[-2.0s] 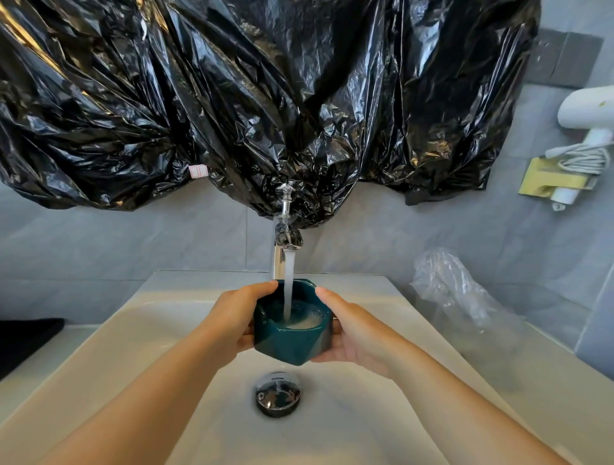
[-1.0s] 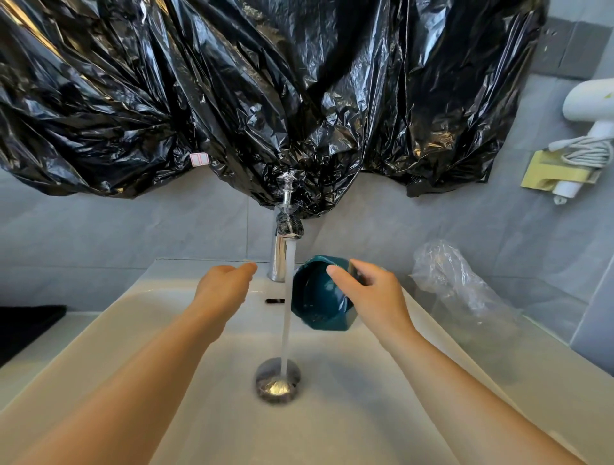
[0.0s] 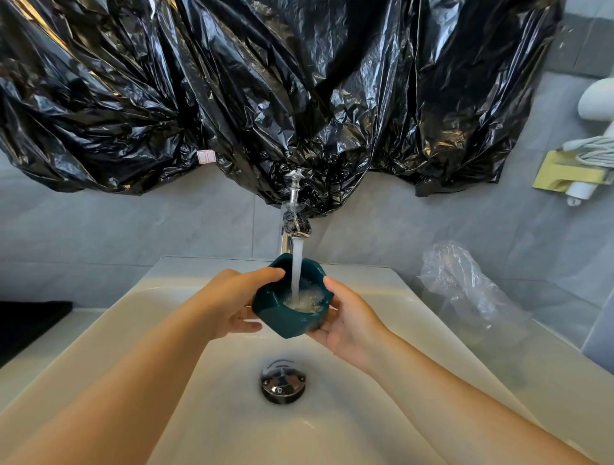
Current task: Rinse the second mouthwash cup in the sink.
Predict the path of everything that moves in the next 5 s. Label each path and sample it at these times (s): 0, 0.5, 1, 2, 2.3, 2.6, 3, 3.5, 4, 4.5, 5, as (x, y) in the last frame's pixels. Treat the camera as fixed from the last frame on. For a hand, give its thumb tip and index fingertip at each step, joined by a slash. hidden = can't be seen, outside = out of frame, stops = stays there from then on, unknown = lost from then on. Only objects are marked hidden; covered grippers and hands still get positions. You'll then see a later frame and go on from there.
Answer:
dark teal faceted cup: (292, 296) (276, 313) (297, 295) (279, 324) (291, 302) (286, 297) (291, 315) (289, 297) (252, 256) (288, 309) (316, 310)
left hand: (285, 276)/(276, 289) (286, 263)/(265, 289) (302, 278)/(283, 296) (284, 270)/(267, 295) (300, 269)/(284, 292) (284, 268)/(274, 288) (283, 270)/(283, 291) (282, 264)/(272, 285) (274, 262)/(256, 249) (280, 267)/(273, 287) (297, 300)/(284, 295)
right hand: (318, 279)/(303, 286) (305, 300)/(296, 305) (320, 308)/(309, 311) (312, 306)/(303, 325) (318, 307)/(306, 318) (308, 304)/(306, 329) (310, 289)/(295, 305) (314, 292)/(297, 316) (314, 287)/(311, 304) (311, 284)/(297, 302) (327, 273)/(331, 284)

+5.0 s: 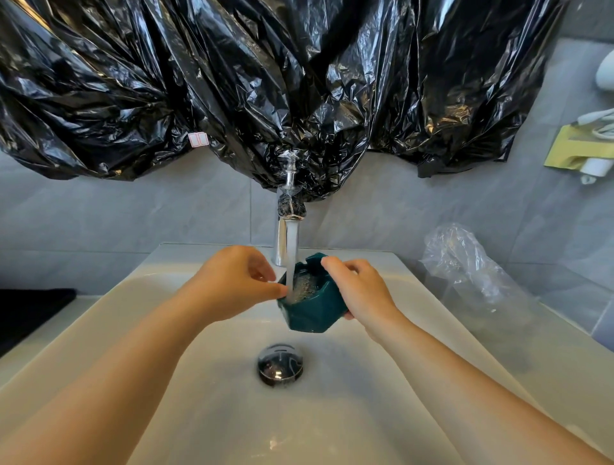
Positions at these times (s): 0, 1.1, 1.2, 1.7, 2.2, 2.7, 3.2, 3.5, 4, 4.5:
dark teal faceted cup: (313, 294) (297, 284) (295, 287) (290, 283) (295, 285) (292, 289) (283, 294) (293, 284) (290, 284) (287, 280)
left hand: (292, 284)/(279, 280) (284, 271)/(286, 275) (278, 264)/(282, 271) (282, 258)/(292, 265) (283, 260)/(288, 273) (288, 264)/(294, 274) (279, 265)/(284, 275) (282, 265)/(288, 273) (276, 266)/(285, 270) (276, 256)/(290, 262)
right hand: (323, 256)/(328, 268) (309, 253)/(297, 277) (306, 258)/(297, 273) (304, 254)/(290, 263) (305, 258)/(294, 277) (309, 253)/(290, 295) (290, 271)/(288, 276) (309, 253)/(293, 286) (303, 259)/(288, 284) (276, 298)/(307, 237)

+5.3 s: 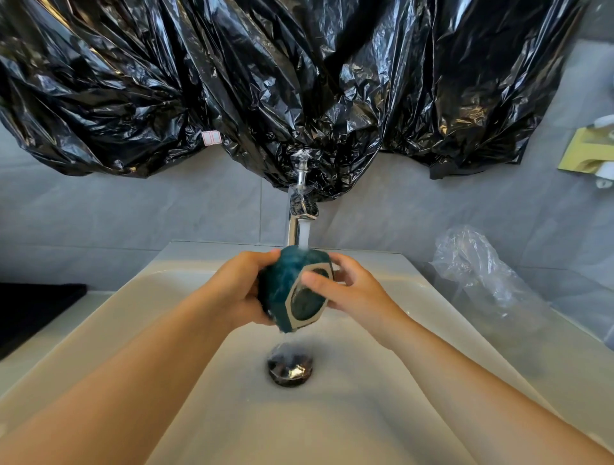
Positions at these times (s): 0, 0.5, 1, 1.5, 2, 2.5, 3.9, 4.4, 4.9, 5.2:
dark teal faceted cup: (296, 288) (295, 273) (315, 273) (303, 276) (283, 269) (284, 288) (291, 269) (298, 277) (300, 278) (302, 292)
left hand: (282, 258)/(299, 266) (271, 252)/(297, 264) (292, 254)/(310, 265) (277, 258)/(294, 265) (268, 252)/(281, 267) (271, 254)/(267, 273) (284, 249)/(284, 263) (289, 248)/(286, 246) (278, 249)/(280, 265) (284, 255)/(280, 274)
right hand: (301, 272)/(313, 255) (324, 254)/(302, 270) (338, 255)/(324, 276) (327, 258)/(311, 269) (319, 253)/(305, 274) (314, 265)/(298, 289) (300, 297)/(326, 252) (323, 262)/(310, 267) (330, 245)/(325, 249) (323, 189)/(320, 171)

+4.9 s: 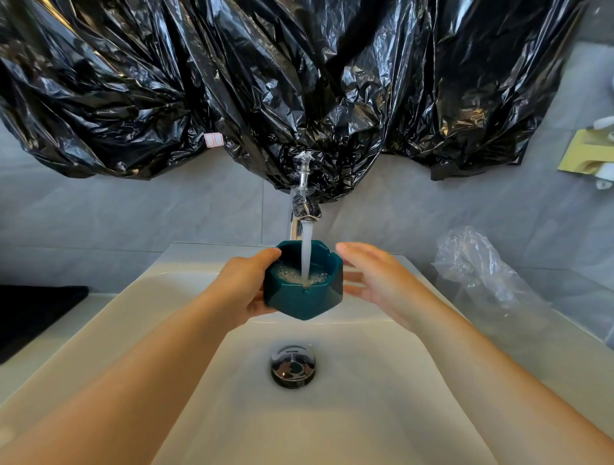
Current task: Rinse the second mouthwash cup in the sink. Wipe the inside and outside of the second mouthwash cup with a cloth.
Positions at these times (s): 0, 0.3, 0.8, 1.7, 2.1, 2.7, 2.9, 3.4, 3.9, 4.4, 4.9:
dark teal faceted cup: (303, 279) (306, 293) (303, 301) (311, 300) (322, 283) (326, 285) (334, 290) (437, 340) outside (484, 377) (340, 280)
grey cloth: hidden hidden hidden hidden hidden hidden hidden outside outside hidden (493, 324)
chrome faucet handle: (304, 163) (304, 163) (302, 166) (305, 181) stops
left hand: (281, 251)/(283, 266) (287, 257)/(283, 275) (285, 264)/(283, 280) (321, 264)/(308, 260) (333, 276)/(327, 235) (334, 277)/(329, 232) (344, 287)/(342, 240) (456, 327)/(432, 256) outside (506, 345)/(451, 257) (347, 263)/(328, 220)
right hand: (333, 246)/(328, 250) (326, 191)/(323, 173) (298, 153)/(304, 168) (413, 293)/(404, 284) (421, 304)/(408, 300) (418, 311)/(405, 309) (426, 314)/(410, 307) outside outside outside (483, 249)/(479, 266)

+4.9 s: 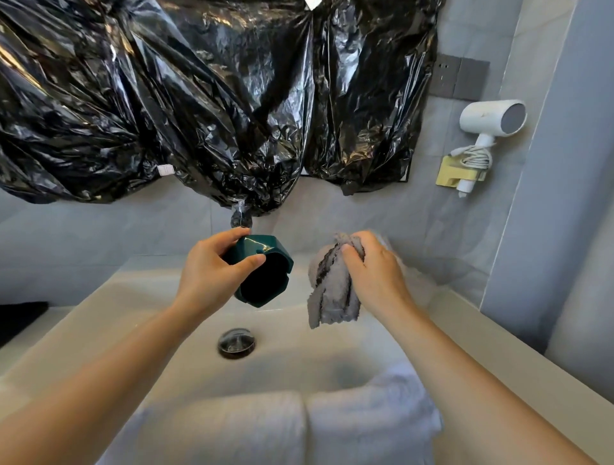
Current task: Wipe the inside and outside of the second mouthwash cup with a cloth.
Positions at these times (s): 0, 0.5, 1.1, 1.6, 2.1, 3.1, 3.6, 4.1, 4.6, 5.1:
dark teal faceted cup: (259, 269) (247, 286) (245, 292) (246, 293) (249, 287) (255, 289) (255, 289) (257, 283) stops
grey cloth: (335, 283) (310, 295) (295, 324) (293, 315) (285, 303) (274, 307) (281, 335) (284, 341) (279, 346) (280, 346)
left hand: (262, 257)/(250, 229) (249, 269)/(238, 251) (249, 273)/(237, 256) (249, 271)/(235, 255) (244, 261)/(231, 254) (252, 266)/(238, 264) (253, 268)/(236, 262) (251, 268)/(236, 264) (246, 268)/(230, 266) (247, 266)/(231, 267)
right hand: (347, 242)/(349, 254) (322, 255)/(338, 269) (303, 315)/(312, 318) (310, 296)/(311, 301) (294, 262)/(292, 266) (278, 290)/(280, 261) (266, 285)/(279, 301) (267, 290)/(264, 284) (254, 309)/(243, 293) (255, 314)/(256, 301)

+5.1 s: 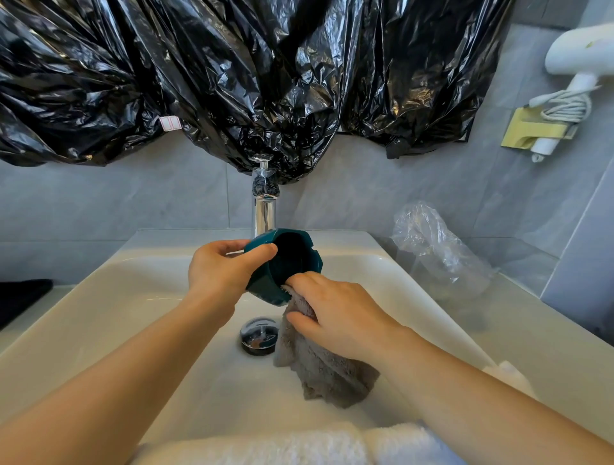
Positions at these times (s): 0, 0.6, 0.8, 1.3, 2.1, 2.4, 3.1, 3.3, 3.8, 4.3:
dark teal faceted cup: (282, 266) (290, 266) (290, 269) (292, 263) (304, 268) (304, 265) (311, 270) (303, 264) (306, 280) (310, 262)
grey cloth: (324, 355) (332, 351) (332, 351) (332, 345) (336, 348) (340, 340) (353, 336) (346, 331) stops
left hand: (274, 244)/(253, 245) (283, 249)/(276, 260) (282, 258)/(274, 262) (290, 261)/(271, 251) (301, 270)/(285, 252) (300, 265)/(283, 248) (308, 272)/(293, 252) (299, 262)/(284, 248) (304, 271)/(295, 263) (310, 277)/(295, 264)
right hand: (286, 306)/(285, 290) (294, 298)/(288, 283) (299, 298)/(288, 276) (302, 268)/(313, 292) (302, 291)/(308, 289) (307, 276)/(315, 288) (327, 270)/(340, 281) (310, 282)/(311, 292) (327, 279)/(348, 292) (317, 278)/(322, 295)

